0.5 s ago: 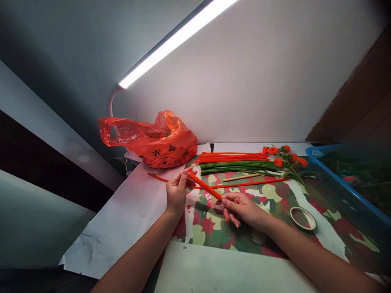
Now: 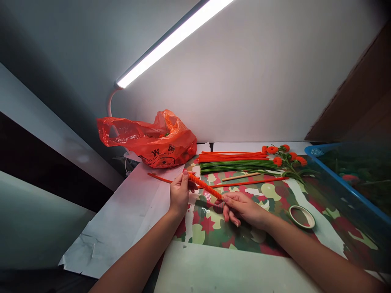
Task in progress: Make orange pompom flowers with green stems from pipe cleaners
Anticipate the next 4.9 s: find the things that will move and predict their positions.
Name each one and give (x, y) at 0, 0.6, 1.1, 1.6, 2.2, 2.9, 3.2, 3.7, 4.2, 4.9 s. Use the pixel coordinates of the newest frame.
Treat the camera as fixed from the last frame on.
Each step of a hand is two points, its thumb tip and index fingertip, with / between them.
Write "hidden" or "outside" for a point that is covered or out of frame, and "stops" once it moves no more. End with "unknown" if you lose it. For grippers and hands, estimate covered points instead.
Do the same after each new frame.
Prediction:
orange pipe cleaner coiled on a wooden stick: (206, 187) (208, 188) (209, 183) (223, 187) (223, 196) (224, 197) (233, 202) (228, 197) (226, 197) (226, 200)
left hand: (186, 171)/(194, 174) (195, 176)/(203, 181) (195, 172)/(196, 167) (206, 184)/(209, 181) (208, 186)/(206, 196) (218, 196)/(208, 211) (218, 195)/(214, 213) (213, 197)/(217, 192) (215, 196)/(216, 199) (220, 201)/(215, 213)
right hand: (222, 197)/(221, 207) (220, 199)/(218, 204) (223, 196)/(221, 196) (237, 186)/(236, 197) (236, 202)/(243, 206) (241, 186)/(240, 192) (245, 208)/(251, 213) (238, 202)/(245, 215) (234, 200)/(243, 206) (234, 202)/(240, 208)

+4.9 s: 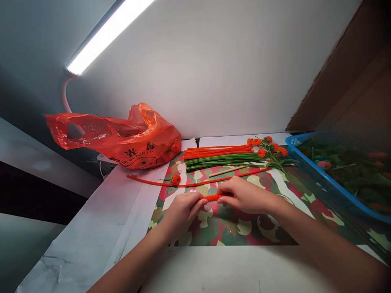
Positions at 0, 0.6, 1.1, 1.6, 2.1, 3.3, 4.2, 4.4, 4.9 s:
orange pipe cleaner coiled on a wooden stick: (212, 198) (212, 195) (210, 201) (210, 197) (210, 200) (211, 204) (209, 204) (206, 207) (207, 208)
left hand: (205, 199)/(202, 212) (202, 198)/(202, 203) (208, 203)/(205, 211) (206, 200)/(205, 205) (209, 200)/(209, 213) (213, 202)/(212, 213) (212, 200)/(208, 212) (206, 193)/(205, 205) (209, 194)/(208, 203)
right hand: (220, 199)/(226, 204) (223, 196)/(224, 198) (215, 202)/(224, 207) (215, 199)/(222, 203) (221, 204)/(221, 208) (224, 211)/(223, 212) (220, 211)/(217, 208) (215, 207)/(217, 209) (211, 207)/(219, 213)

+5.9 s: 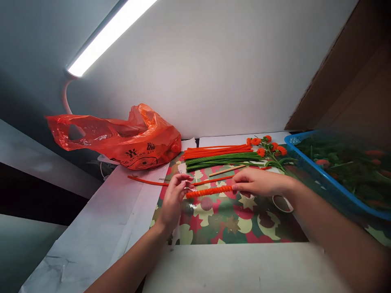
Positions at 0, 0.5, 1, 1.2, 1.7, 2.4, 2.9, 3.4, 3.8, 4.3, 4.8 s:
orange pipe cleaner coiled on a wooden stick: (211, 191) (219, 183) (222, 193) (222, 200) (218, 204) (218, 202) (219, 215) (217, 212) (215, 209) (217, 203) (214, 203)
left hand: (188, 183)/(191, 181) (199, 190)/(198, 186) (209, 202)/(207, 201) (213, 205)/(210, 206) (213, 205)/(213, 206) (210, 202)/(209, 212) (218, 211)/(215, 228) (215, 207)/(212, 224) (214, 207)/(206, 221) (212, 202)/(204, 218) (208, 203)/(204, 214)
right hand: (233, 188)/(241, 197) (241, 181)/(248, 191) (238, 191)/(244, 197) (238, 198)/(247, 204) (229, 205)/(240, 211) (227, 203)/(238, 210) (237, 220)/(236, 226) (232, 214)/(236, 219) (235, 205)/(232, 214) (224, 204)/(231, 209) (218, 204)/(225, 212)

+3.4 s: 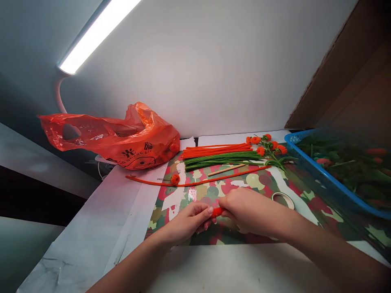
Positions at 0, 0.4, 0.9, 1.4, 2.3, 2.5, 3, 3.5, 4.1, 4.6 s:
orange pipe cleaner coiled on a wooden stick: (216, 212) (214, 209) (215, 203) (213, 203) (208, 196) (208, 201) (209, 201) (208, 199) (207, 203) (208, 200)
left hand: (214, 208)/(211, 225) (212, 207)/(204, 222) (211, 203)/(203, 219) (207, 203)/(202, 214) (202, 197)/(203, 185) (204, 205)/(208, 195) (205, 200)/(203, 213) (206, 199)/(204, 211) (206, 204)/(206, 203) (204, 202)/(204, 202)
right hand: (231, 215)/(235, 219) (234, 205)/(231, 214) (223, 204)/(230, 209) (217, 204)/(224, 212) (213, 196)/(221, 205) (212, 200)/(220, 215) (213, 202)/(220, 209) (211, 200)/(218, 209) (209, 203)/(219, 213) (213, 200)/(224, 209)

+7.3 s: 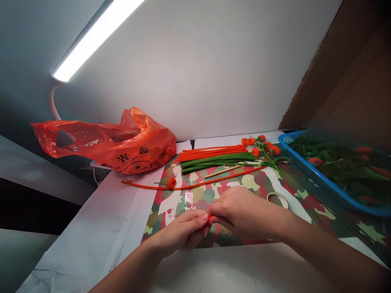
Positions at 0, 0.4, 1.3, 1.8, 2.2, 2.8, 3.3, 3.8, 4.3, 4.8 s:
left hand: (209, 215)/(202, 232) (212, 216)/(207, 234) (209, 220)/(206, 224) (209, 212)/(208, 218) (209, 212)/(205, 222) (206, 211)/(202, 226) (211, 212)/(209, 225) (210, 221)/(210, 222) (217, 230)/(210, 225) (213, 218)/(211, 227)
right hand: (215, 216)/(226, 225) (224, 213)/(226, 222) (211, 214)/(223, 227) (214, 218)/(219, 224) (213, 220)/(221, 226) (212, 217)/(221, 224) (207, 203)/(213, 211) (207, 215)/(225, 233) (214, 224)/(220, 236) (214, 222)/(221, 228)

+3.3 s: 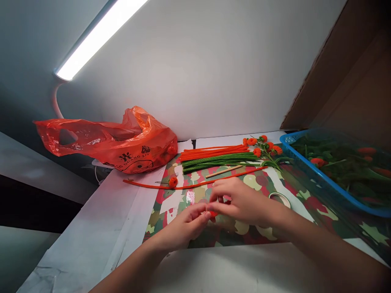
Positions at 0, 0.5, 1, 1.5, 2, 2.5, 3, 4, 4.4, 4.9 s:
orange pipe cleaner coiled on a wooden stick: (213, 214) (210, 217) (209, 223) (215, 220) (215, 217) (207, 199) (191, 193) (204, 192) (204, 200) (205, 208)
left hand: (213, 212)/(211, 224) (212, 220)/(212, 222) (219, 230)/(212, 225) (215, 217)/(213, 226) (215, 218)/(208, 227) (206, 206)/(207, 193) (202, 196)/(203, 189) (188, 184)/(190, 184) (196, 190)/(197, 192) (209, 202)/(205, 207)
right hand: (209, 203)/(215, 210) (209, 214)/(228, 233) (216, 224)/(222, 235) (216, 222)/(223, 228) (217, 221)/(223, 226) (205, 212)/(207, 216) (215, 199)/(215, 210) (219, 194)/(220, 208) (212, 206)/(216, 217) (208, 214)/(212, 227)

